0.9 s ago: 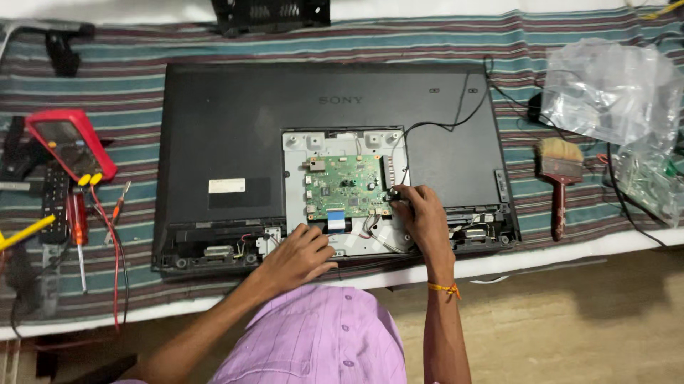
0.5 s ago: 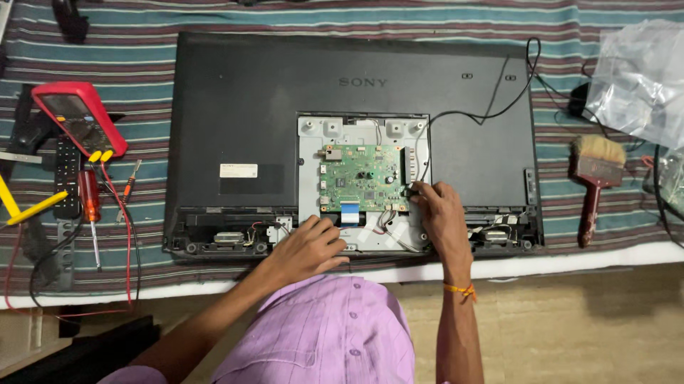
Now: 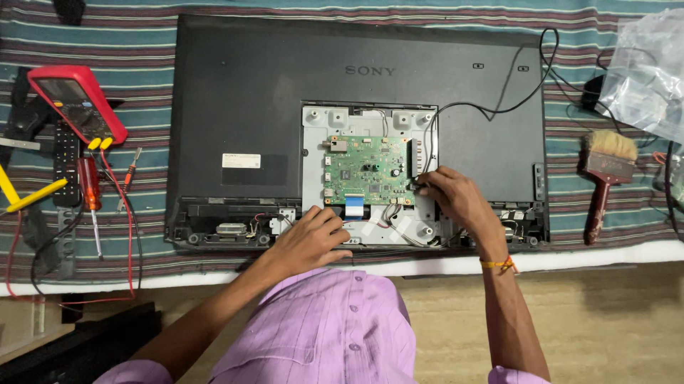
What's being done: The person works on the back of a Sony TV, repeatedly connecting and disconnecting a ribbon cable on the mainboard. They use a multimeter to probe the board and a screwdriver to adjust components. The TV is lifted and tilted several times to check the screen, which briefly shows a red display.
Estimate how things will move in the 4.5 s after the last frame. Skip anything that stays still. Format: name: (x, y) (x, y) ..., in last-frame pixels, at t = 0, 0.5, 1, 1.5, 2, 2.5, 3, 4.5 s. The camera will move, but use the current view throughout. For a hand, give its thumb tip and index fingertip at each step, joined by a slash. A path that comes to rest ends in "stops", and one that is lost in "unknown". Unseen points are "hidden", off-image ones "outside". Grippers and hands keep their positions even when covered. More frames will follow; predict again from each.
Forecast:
black power cord plug: (420, 183) (440, 175) stops
left hand: (348, 257)/(343, 239) (351, 255)/(344, 237) (339, 204)/(349, 194) (352, 203)/(349, 192) (343, 209)/(338, 200) (349, 220)/(345, 219) (349, 221)/(345, 214) (352, 207)/(343, 209)
right hand: (423, 191)/(421, 178) (437, 184)/(441, 171) (357, 225)/(361, 215) (362, 227)/(366, 218) (359, 222)/(362, 206) (359, 221)/(361, 208) (359, 220)/(360, 205) (361, 206)/(369, 202)

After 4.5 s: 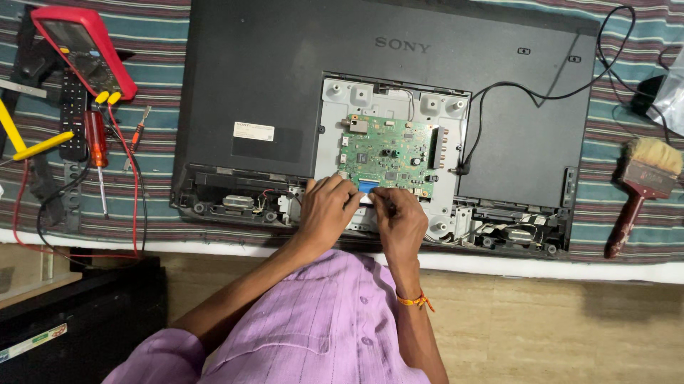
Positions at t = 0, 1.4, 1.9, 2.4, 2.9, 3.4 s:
black power cord plug: (463, 170) (463, 170) (463, 170) (463, 170) (455, 171) (443, 175)
left hand: (363, 195)/(354, 196) (362, 194)/(353, 195) (363, 191)/(354, 190) (360, 201)/(364, 183) (351, 240)/(366, 226) (359, 234)/(359, 230)
right hand: (373, 195)/(381, 191) (374, 195)/(381, 192) (373, 191)/(383, 184) (383, 194)/(384, 186) (456, 172)/(462, 170) (455, 176)/(452, 178)

